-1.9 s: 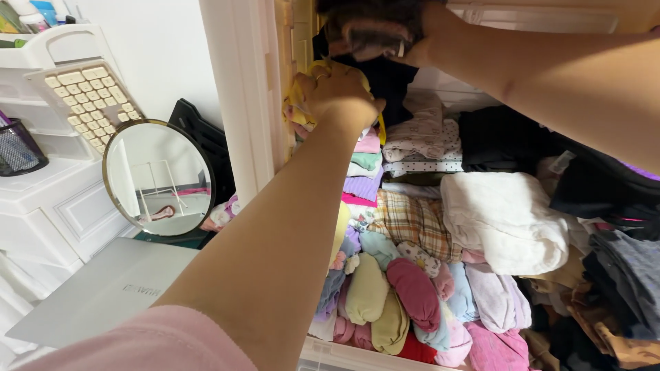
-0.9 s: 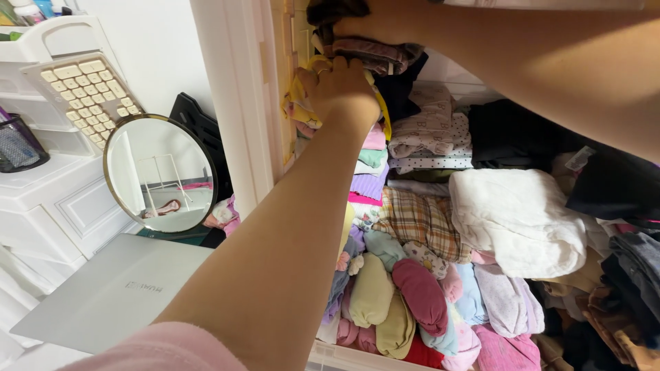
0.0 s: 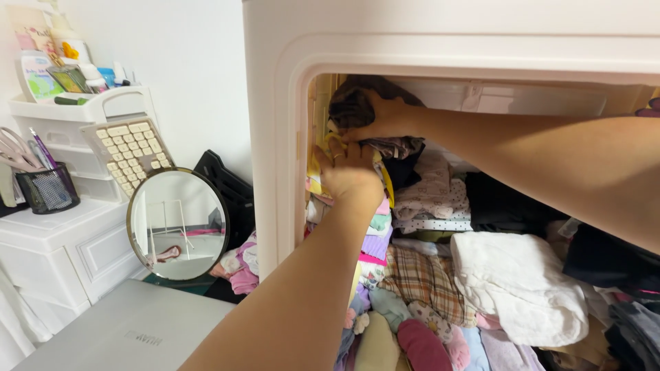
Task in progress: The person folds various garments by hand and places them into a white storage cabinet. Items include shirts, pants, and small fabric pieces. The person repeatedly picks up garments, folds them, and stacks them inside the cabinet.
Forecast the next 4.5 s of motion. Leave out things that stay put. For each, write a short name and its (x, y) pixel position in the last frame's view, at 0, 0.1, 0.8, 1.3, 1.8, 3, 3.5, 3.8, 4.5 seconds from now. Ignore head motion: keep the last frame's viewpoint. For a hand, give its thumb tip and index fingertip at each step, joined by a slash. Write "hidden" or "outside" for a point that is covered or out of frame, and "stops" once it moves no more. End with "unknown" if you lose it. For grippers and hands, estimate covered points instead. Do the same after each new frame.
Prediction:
dark brown folded clothes bundle: (369, 101) (372, 104) (371, 110) (365, 111) (366, 112) (369, 107) (374, 104) (378, 103) (390, 116)
left hand: (369, 165)/(362, 145) (368, 168)/(362, 145) (369, 174)/(363, 148) (365, 175)/(362, 151) (364, 179)/(360, 153) (364, 168)/(357, 142) (363, 169)/(361, 152) (365, 173)/(360, 148) (379, 195)/(364, 143)
right hand: (348, 141)/(366, 92) (351, 143)/(365, 93) (381, 166)/(360, 106) (391, 152)/(364, 108) (387, 153)/(352, 121) (356, 141)/(355, 100) (348, 134)/(354, 107) (351, 139)/(345, 127) (406, 163)/(412, 130)

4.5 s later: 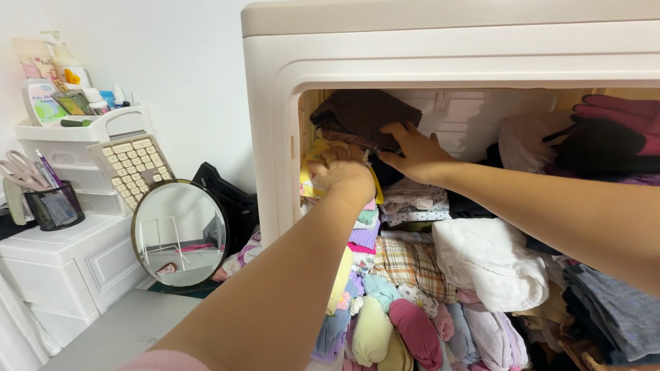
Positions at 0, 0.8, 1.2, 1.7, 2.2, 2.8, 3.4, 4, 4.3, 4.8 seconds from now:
pink folded garment: (246, 309) (246, 309) (246, 309) (254, 311) (251, 312) outside (395, 315) (362, 216) (380, 222) (338, 244)
left hand: (361, 185)/(346, 141) (234, 255)/(236, 239) (212, 323)/(210, 324) (278, 322)/(274, 312) (254, 319)/(255, 302) (285, 342)/(281, 339) (359, 282)/(368, 279) (347, 310)/(346, 290) (341, 264)/(337, 229) (347, 298)/(345, 290)
right hand: (381, 156)/(385, 128) (332, 210)/(328, 204) (281, 215)/(290, 225) (281, 215)/(294, 227) (282, 218)/(290, 228) (329, 298)/(322, 293) (444, 311)/(408, 318) (388, 212)/(378, 217) (407, 218)/(398, 222) (358, 237)/(350, 241)

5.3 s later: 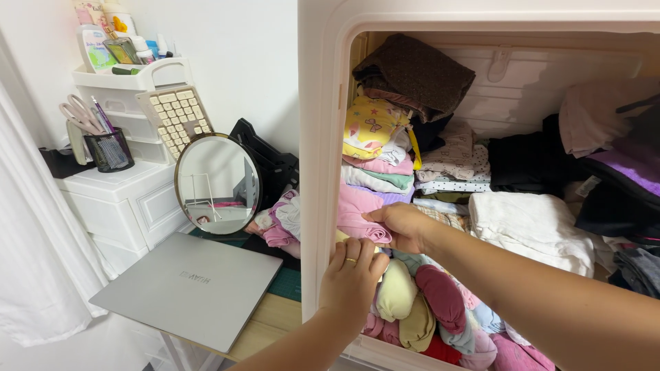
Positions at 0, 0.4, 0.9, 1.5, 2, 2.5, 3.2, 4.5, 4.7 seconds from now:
white ribbed garment: (291, 214) (291, 214) (291, 214) (291, 214) (291, 214) (291, 214) (291, 214) (300, 210) (305, 211)
left hand: (369, 274)/(373, 260) (362, 287)/(364, 262) (375, 302)/(371, 269) (349, 343)/(350, 319) (337, 334)/(338, 325) (274, 354)/(277, 358) (353, 332)/(363, 308) (305, 225)/(310, 218) (311, 211)/(307, 209)
right hand: (365, 213)/(364, 217) (366, 212)/(378, 199) (375, 209)/(360, 198) (355, 265)/(369, 264) (396, 262)/(392, 256) (381, 349)/(360, 336) (368, 284)/(345, 282) (316, 199)/(314, 208) (317, 198)/(314, 205)

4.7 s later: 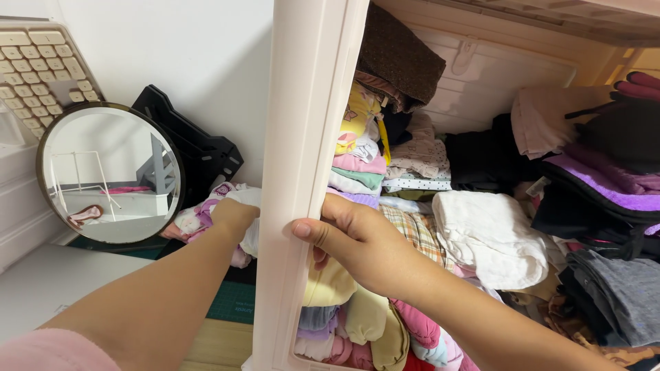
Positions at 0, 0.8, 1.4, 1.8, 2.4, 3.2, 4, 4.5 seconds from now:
white ribbed garment: (245, 214) (165, 237) outside (443, 286) (341, 178) (339, 211) (343, 198) (343, 198)
left hand: (253, 214)/(247, 212) (154, 192)/(123, 155) (365, 356)/(292, 252) (428, 350)/(368, 262) (397, 368)/(374, 311) (374, 347)/(370, 309) outside (207, 346)/(211, 336)
right hand: (297, 226)/(285, 232) (314, 256)/(318, 246) outside/(342, 345) (443, 263)/(405, 261) (327, 179)/(328, 194) (316, 221)/(301, 187) (350, 253)/(339, 263) (354, 309)/(365, 257)

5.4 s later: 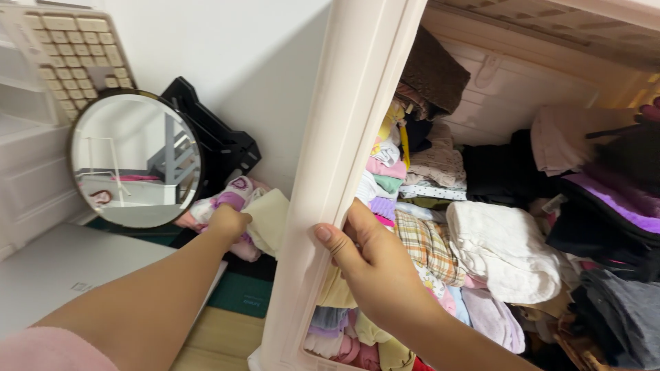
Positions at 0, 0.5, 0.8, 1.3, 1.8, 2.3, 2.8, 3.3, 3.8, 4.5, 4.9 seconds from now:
cream folded garment: (268, 221) (272, 218) (263, 223) (167, 276) hidden outside (576, 317) (456, 216) (446, 202) (421, 203) (432, 207)
left hand: (253, 225)/(247, 224) (266, 217)/(259, 216) (250, 207)/(249, 200) (172, 213)/(181, 203) (323, 256)/(337, 254) (491, 320)/(463, 308) (525, 335)/(469, 301) (438, 205)/(418, 210) (444, 246)/(450, 206) (424, 262)/(428, 215) (430, 270)/(435, 233)
right hand: (320, 231)/(313, 220) (318, 228)/(313, 218) (315, 229)/(311, 222) (320, 244)/(314, 236) (464, 346)/(418, 357) outside/(520, 341) (533, 296)/(487, 287) (468, 219)/(460, 215) (447, 212)/(455, 219) (426, 233)/(424, 203) (449, 236)/(453, 203)

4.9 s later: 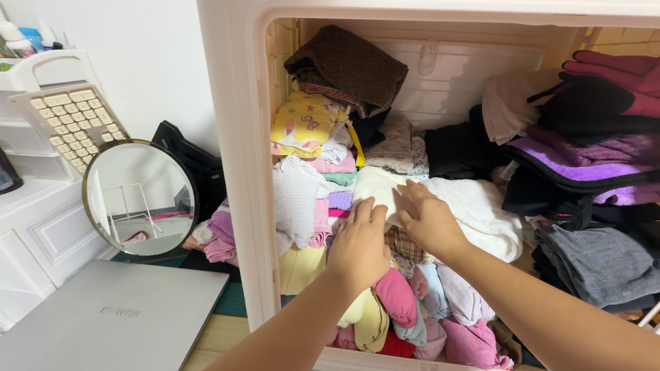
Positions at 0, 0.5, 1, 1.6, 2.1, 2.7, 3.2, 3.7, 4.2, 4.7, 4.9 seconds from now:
white garment with green trim: (242, 235) (242, 235) (242, 235) (242, 235) (242, 235) (253, 226) (233, 239) (60, 272) hidden (412, 238) (459, 191)
left hand: (379, 246)/(380, 213) (318, 317)/(323, 307) (200, 354)/(207, 339) (243, 326)/(242, 319) (251, 241)/(245, 232) (263, 238)/(256, 239) (246, 239)/(242, 238) (151, 241)/(147, 228) (223, 276)/(225, 261) (340, 249)/(345, 233) (343, 253)/(345, 246)
right hand: (402, 214)/(402, 184) (381, 189)/(383, 185) (378, 182)/(384, 184) (257, 330)/(254, 314) (260, 261)/(247, 257) (263, 261)/(248, 259) (262, 257)/(247, 257) (233, 299)/(243, 265) (296, 317)/(290, 274) (433, 223)/(427, 225) (478, 180)/(473, 184)

